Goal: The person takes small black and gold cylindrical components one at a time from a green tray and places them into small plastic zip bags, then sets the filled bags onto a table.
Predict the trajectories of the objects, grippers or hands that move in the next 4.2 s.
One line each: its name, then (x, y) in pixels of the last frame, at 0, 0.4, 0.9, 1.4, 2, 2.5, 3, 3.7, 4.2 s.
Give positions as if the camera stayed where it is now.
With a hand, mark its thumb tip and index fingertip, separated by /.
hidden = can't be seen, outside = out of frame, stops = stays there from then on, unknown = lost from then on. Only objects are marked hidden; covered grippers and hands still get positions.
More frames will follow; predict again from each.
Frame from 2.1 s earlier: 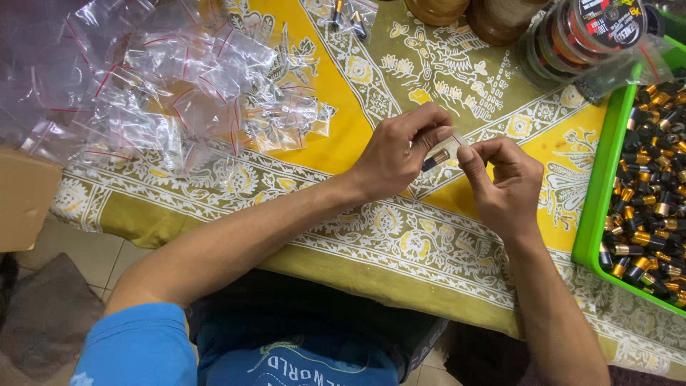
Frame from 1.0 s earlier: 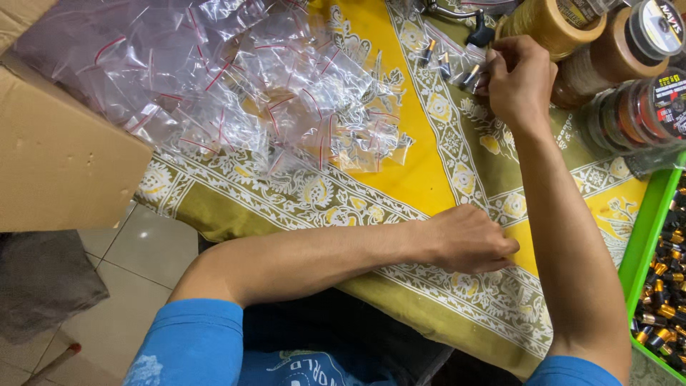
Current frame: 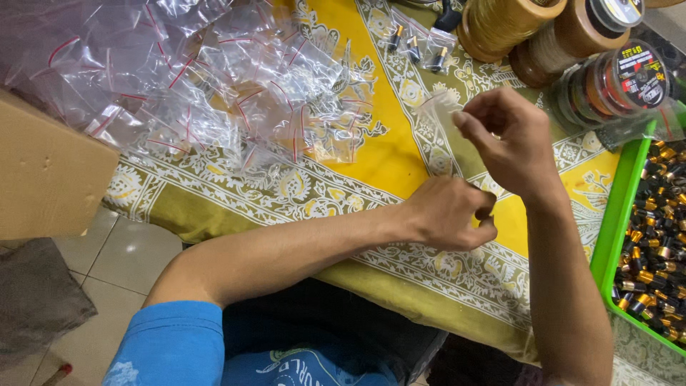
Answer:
small clear zip bag with red seal: (439, 118) (501, 150) (487, 168) (495, 189) (490, 176) (486, 168) (494, 173) (495, 177) (498, 182)
black and gold cylindrical component: hidden hidden hidden (632, 234) (577, 179) (492, 175) (499, 183) (497, 185) (501, 191)
left hand: (494, 224)/(477, 228) (525, 179)/(491, 139) (529, 201)/(508, 165) (518, 217)/(518, 184) (517, 205)/(514, 166) (516, 185)/(507, 161) (521, 172)/(517, 166) (519, 172)/(517, 171) (519, 170)/(524, 170)
right hand: (456, 122)/(466, 114) (516, 169)/(522, 174) (530, 205)/(540, 203) (626, 240)/(641, 231) (579, 187)/(591, 173) (507, 184)/(521, 170) (519, 178)/(519, 166) (514, 179)/(533, 168) (511, 179)/(510, 177)

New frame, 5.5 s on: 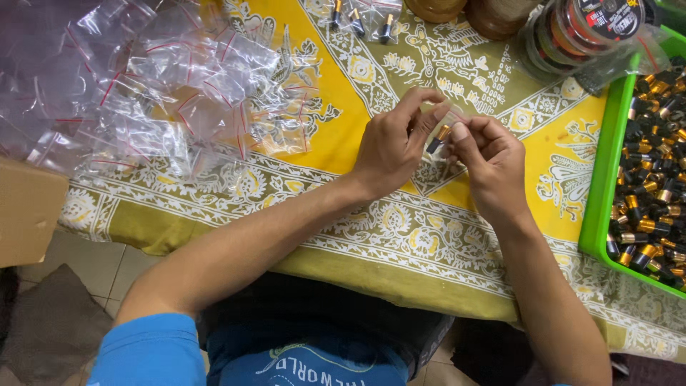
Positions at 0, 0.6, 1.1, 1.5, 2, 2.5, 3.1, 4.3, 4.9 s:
small clear zip bag with red seal: (442, 135) (413, 27) (401, 26) (392, 25) (397, 29) stops
black and gold cylindrical component: (438, 139) (412, 31) (400, 28) stops
small clear zip bag with red seal: hidden hidden hidden (293, 68) (302, 72) (451, 82) (444, 131) (447, 144) (447, 146)
left hand: (444, 112)/(444, 109) (465, 200)/(443, 194) (462, 196)/(447, 191) (465, 198)/(451, 189) (454, 199)/(435, 203) (458, 151)/(442, 155) (444, 147)/(464, 109) (465, 160)/(469, 122) (466, 161)/(468, 130)
right hand: (460, 133)/(454, 132) (416, 15)/(414, 28) (406, 19)/(405, 27) (389, 10)/(399, 13) (316, 87)/(305, 76) (453, 96)/(445, 102) (460, 147)/(455, 138) (641, 150)/(644, 142) (620, 181)/(631, 165)

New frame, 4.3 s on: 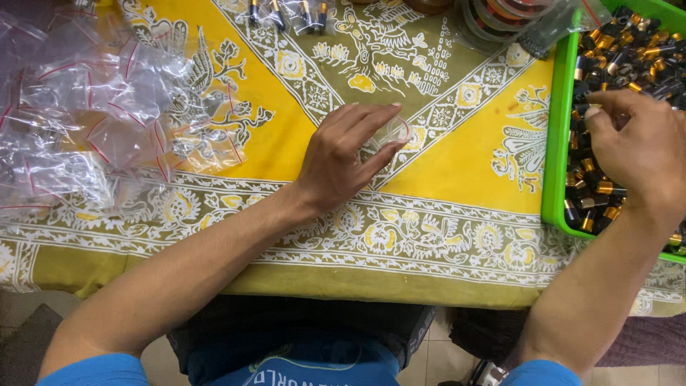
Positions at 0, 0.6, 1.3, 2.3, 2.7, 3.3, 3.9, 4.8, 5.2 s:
small clear zip bag with red seal: (390, 133) (391, 136) (384, 130) (381, 139) (392, 139) (391, 139) (391, 140) (391, 148) (389, 152)
black and gold cylindrical component: hidden (579, 133) (441, 99) (380, 143) (388, 151) (389, 146) (390, 146) (388, 158) (386, 161)
left hand: (403, 150)/(399, 110) (403, 152)/(400, 119) (401, 147)/(394, 110) (404, 160)/(401, 116) (400, 140)/(404, 132) (394, 128)/(403, 126) (397, 132)/(402, 132) (398, 134)/(412, 126) (396, 135)/(399, 137)
right hand: (589, 112)/(592, 103) (574, 146)/(582, 128) (440, 115)/(449, 103) (409, 138)/(404, 134) (416, 139)/(421, 119) (414, 136)/(416, 120) (414, 138)/(427, 117) (408, 137)/(406, 134) (405, 142)/(402, 143)

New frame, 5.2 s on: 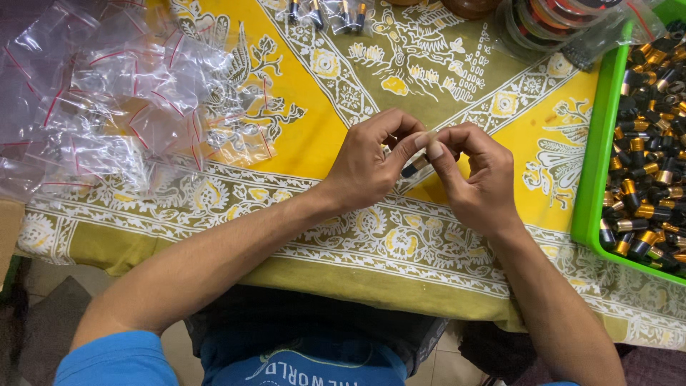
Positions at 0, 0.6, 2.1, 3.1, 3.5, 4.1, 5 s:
small clear zip bag with red seal: (418, 158) (417, 148) (359, 19) stops
black and gold cylindrical component: (415, 166) (413, 156) (355, 22) stops
small clear zip bag with red seal: (245, 103) (245, 103) (245, 103) (252, 103) (313, 119) (410, 145) (413, 140)
left hand: (428, 141)/(430, 143) (423, 129)/(424, 133) (434, 185)/(413, 186) (426, 218)/(397, 210) (416, 153)/(419, 127) (424, 175)/(429, 127) (435, 176)/(427, 130)
right hand: (436, 148)/(432, 149) (442, 148)/(445, 153) (365, 16)/(383, 18) (264, 121)/(269, 85) (416, 113)/(397, 89) (421, 178)/(430, 136) (615, 142)/(619, 130)

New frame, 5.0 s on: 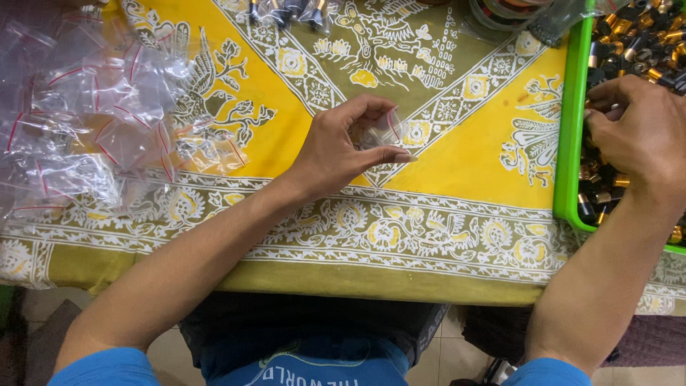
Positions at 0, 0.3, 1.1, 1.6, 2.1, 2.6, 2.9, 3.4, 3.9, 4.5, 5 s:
small clear zip bag with red seal: (384, 131) (386, 132) (373, 121) (371, 130) (372, 132) (384, 142) (391, 140) (391, 134) (391, 133) (390, 138) (392, 144)
black and gold cylindrical component: hidden (592, 106) (428, 96) (409, 114) (366, 133) (385, 134) (390, 139) (387, 135) (388, 132) (388, 141) (391, 148)
left hand: (408, 165)/(397, 120) (411, 165)/(397, 122) (404, 142)/(384, 106) (400, 142)/(388, 110) (404, 147)/(392, 105) (414, 168)/(407, 102) (400, 132)/(405, 120) (394, 122)/(402, 122) (390, 117)/(401, 118) (395, 120)/(398, 123) (397, 129)/(404, 125)
right hand: (590, 116)/(593, 103) (590, 115)/(596, 106) (434, 102)/(443, 84) (416, 125)/(433, 112) (385, 141)/(391, 126) (404, 128)/(403, 124) (410, 134)/(412, 122) (412, 130)/(419, 115) (408, 129)/(411, 127) (405, 131)/(406, 126) (411, 133)/(408, 132)

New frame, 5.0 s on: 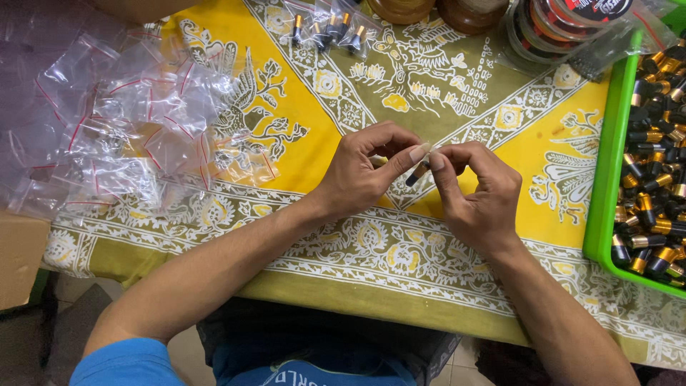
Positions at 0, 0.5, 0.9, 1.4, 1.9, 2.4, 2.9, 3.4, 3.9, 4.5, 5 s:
small clear zip bag with red seal: (418, 167) (424, 171) (421, 173) (414, 167) (414, 160) (416, 161) (424, 146) (427, 150) (399, 71) (363, 54) (357, 35)
black and gold cylindrical component: (417, 174) (423, 180) (419, 182) (409, 175) (410, 167) (412, 168) (427, 151) (422, 156) (396, 78) (361, 59) (356, 38)
left hand: (424, 157)/(431, 153) (424, 156)/(437, 147) (423, 157)/(433, 151) (417, 147)/(420, 155) (415, 143)/(421, 145) (423, 151)/(426, 152) (429, 167)/(426, 143) (427, 177)/(412, 131) (423, 194)/(401, 191) (425, 193)/(405, 188) (425, 196)/(411, 186)
right hand: (438, 160)/(435, 160) (438, 160)/(436, 160) (433, 162)/(429, 160) (433, 162)/(432, 164) (438, 157)/(434, 157) (437, 157)/(436, 155) (445, 151)/(445, 151) (441, 146)/(443, 140) (408, 56)/(409, 61) (355, 86)/(356, 41) (349, 51)/(351, 16)

